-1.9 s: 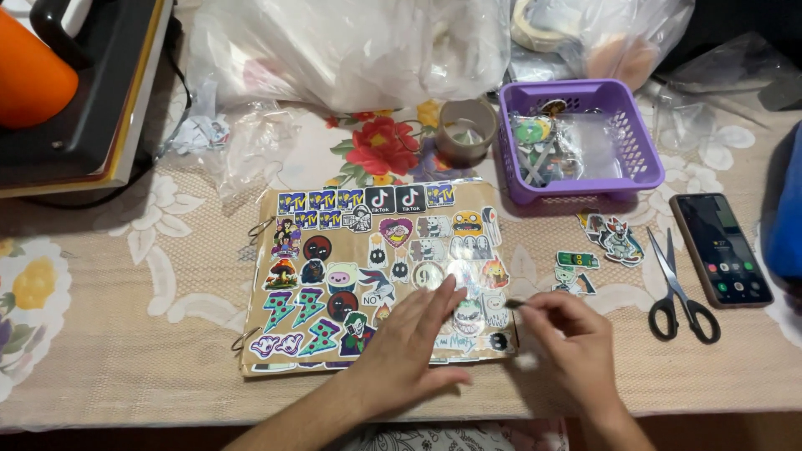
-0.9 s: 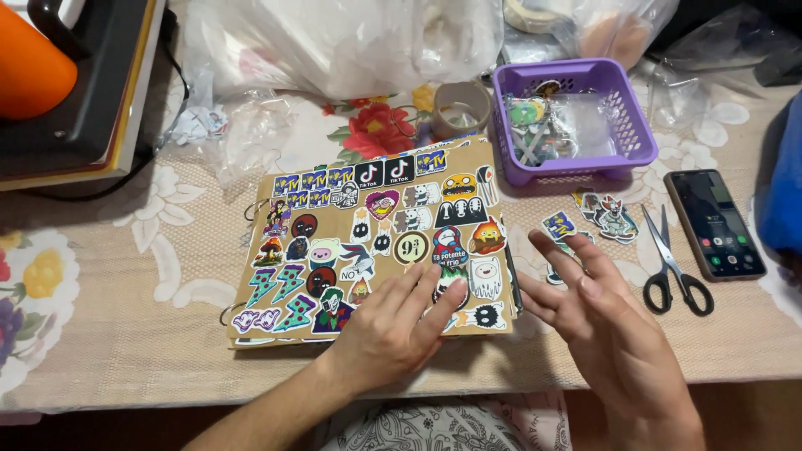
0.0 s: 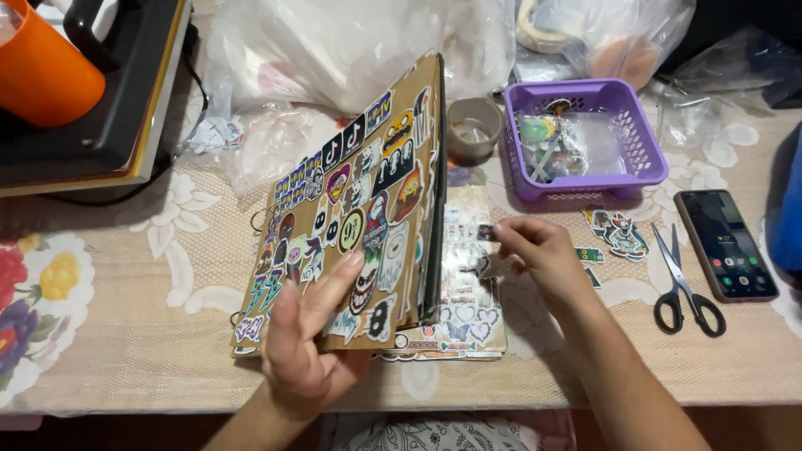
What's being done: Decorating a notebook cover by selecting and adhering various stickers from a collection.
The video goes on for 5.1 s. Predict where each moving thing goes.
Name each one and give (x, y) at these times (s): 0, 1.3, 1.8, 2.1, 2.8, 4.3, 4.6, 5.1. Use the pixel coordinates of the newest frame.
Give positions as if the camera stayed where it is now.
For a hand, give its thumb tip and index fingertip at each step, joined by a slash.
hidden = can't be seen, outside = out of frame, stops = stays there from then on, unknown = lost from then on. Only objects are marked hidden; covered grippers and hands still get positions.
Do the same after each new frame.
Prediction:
sticker-covered brown ring notebook: (351, 232) (350, 227) (347, 228) (397, 270) (394, 276) stops
left hand: (342, 332)/(290, 287) (363, 336)/(237, 290) (372, 348)/(253, 286) (468, 338)/(463, 326) (248, 212)/(214, 147) (325, 285)/(293, 178) (322, 290)/(288, 177) (314, 280)/(279, 169)
right hand: (497, 232)/(490, 234) (452, 186)/(445, 196) (461, 176)/(450, 192) (524, 184)/(491, 191) (469, 222)/(465, 204) (331, 236)/(337, 236) (328, 228)/(338, 229) (324, 226)/(334, 227)

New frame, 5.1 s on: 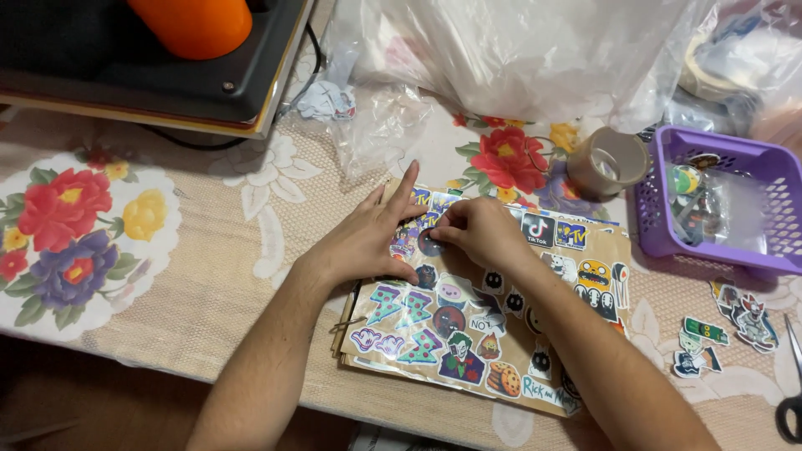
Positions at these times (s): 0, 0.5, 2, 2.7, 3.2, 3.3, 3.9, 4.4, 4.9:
pink heart sticker: (527, 259) (527, 259) (517, 256) (568, 239) (605, 244) (603, 243) (602, 243) (617, 240) (617, 240)
left hand: (418, 291)/(413, 164) (412, 242)/(385, 141) (454, 310)/(452, 195) stops
right hand: (434, 233)/(442, 236) (434, 239)/(431, 241) (522, 272)/(528, 248) (573, 239)/(580, 247) (612, 238)/(608, 231) (608, 237)/(606, 231) (609, 248)/(594, 246) (563, 282)/(567, 257) (564, 262)/(565, 259)

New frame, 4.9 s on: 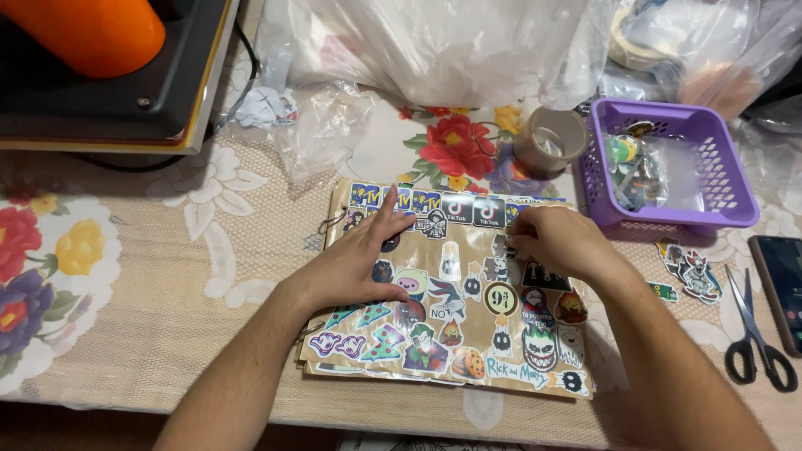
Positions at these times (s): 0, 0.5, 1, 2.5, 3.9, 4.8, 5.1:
gray and white cartoon bears sticker: (505, 244) (467, 227) (463, 232) (464, 234) (464, 234) hidden hidden
gray and white cartoon bears sticker: (500, 269) (500, 269) (500, 269) (500, 239) (503, 237) hidden hidden
left hand: (410, 303)/(393, 189) (409, 304)/(393, 189) (410, 304)/(393, 188) (408, 304)/(391, 190) (389, 250)/(365, 169) (539, 296)/(558, 199) (536, 296)/(552, 197)
right hand: (516, 242)/(518, 239) (475, 226)/(479, 222) (469, 232)/(470, 224) (506, 239)/(508, 234) (546, 289)/(546, 271) (548, 254)/(553, 248) (562, 259)/(555, 250)

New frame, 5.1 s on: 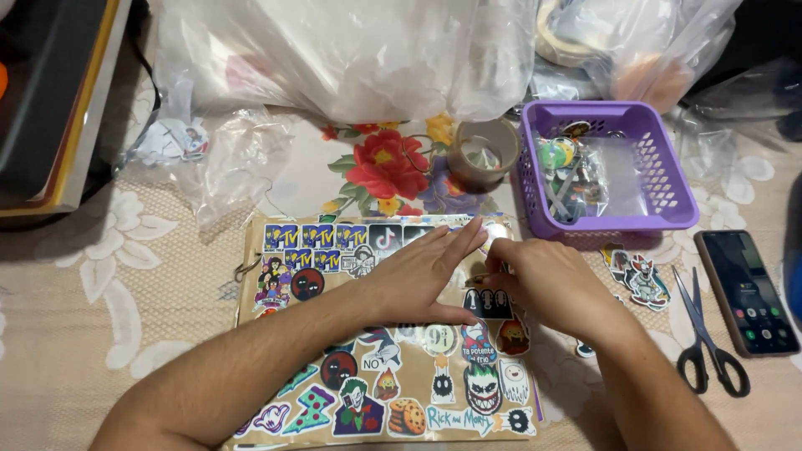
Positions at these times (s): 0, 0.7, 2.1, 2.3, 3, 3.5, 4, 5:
yellow Jake the dog sticker: (481, 272) (466, 261) (473, 266) stops
narrow black and white sticker: hidden hidden (515, 294) (515, 295) (509, 267) (512, 266) (502, 254) (502, 254)
left hand: (474, 326)/(479, 218) (460, 306)/(451, 191) (497, 320)/(506, 220) (498, 321)/(504, 219) (494, 318)/(503, 220) (499, 293)/(490, 199) (325, 229)/(292, 143) (380, 379)/(355, 245)
right hand: (498, 282)/(493, 271) (471, 262)/(482, 249) (514, 282)/(511, 277) (520, 282)/(516, 279) (508, 260)/(510, 242) (519, 265)/(518, 258) (533, 286)/(529, 276) (384, 317)/(383, 278)

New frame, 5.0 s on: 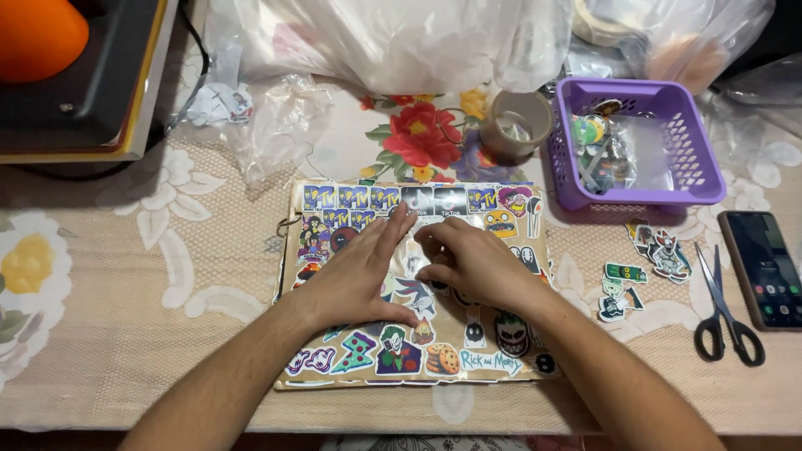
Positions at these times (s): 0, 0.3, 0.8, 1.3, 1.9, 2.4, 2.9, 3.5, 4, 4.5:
black soot sprite sticker: (475, 332) (475, 332) (473, 332) (474, 331) (474, 335) (557, 231) (544, 219) (542, 220) (546, 221) (526, 243)
black three No-Face figures sticker: (525, 258) (525, 258) (525, 258) (525, 258) (525, 258) (525, 258) (525, 258) (542, 268) (506, 250) (428, 237)
left hand: (418, 329)/(401, 203) (417, 329)/(400, 203) (415, 326)/(399, 206) (414, 328)/(402, 207) (414, 329)/(404, 207) (507, 283)/(536, 201) (507, 268)/(531, 192) (513, 257)/(535, 184) (493, 249)/(474, 157) (418, 242)/(386, 163)
right hand: (424, 272)/(422, 238) (424, 265)/(423, 239) (475, 329)/(470, 288) (481, 336)/(477, 312) (481, 332)/(482, 332) (564, 235)/(567, 222) (553, 222)/(554, 220) (542, 224)/(548, 221) (557, 223)/(560, 218) (519, 238)/(520, 222)

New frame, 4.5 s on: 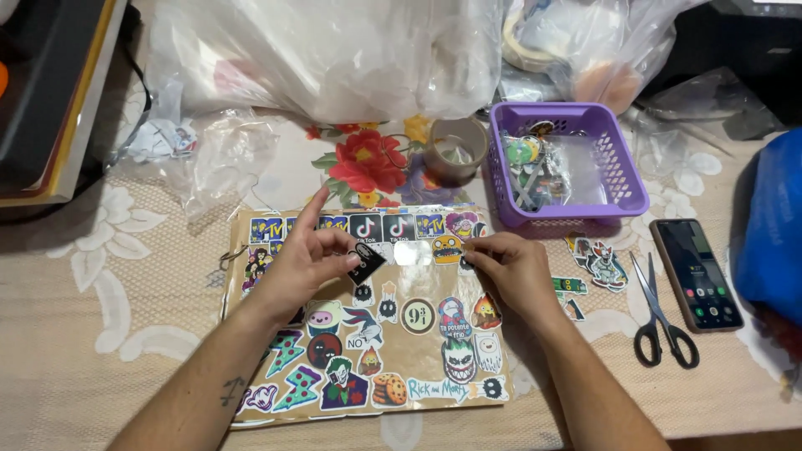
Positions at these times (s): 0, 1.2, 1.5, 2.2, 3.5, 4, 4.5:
black three No-Face figures sticker: (365, 262) (361, 266) (332, 250) (338, 266) hidden hidden hidden
black soot sprite sticker: (387, 308) (387, 308) (387, 308) (387, 308) (387, 307) (383, 306) (384, 280)
left hand: (357, 266)/(325, 190) (350, 280)/(325, 162) (290, 246)/(259, 160) (292, 287)/(286, 208) (364, 326)/(364, 230) (366, 333)/(366, 230) (364, 333)/(356, 222)
right hand: (462, 256)/(463, 241) (371, 267)/(364, 250) (343, 248)/(342, 231) (342, 265)/(344, 259) (392, 306)/(392, 279) (387, 295)/(392, 297) (381, 278)/(384, 272)

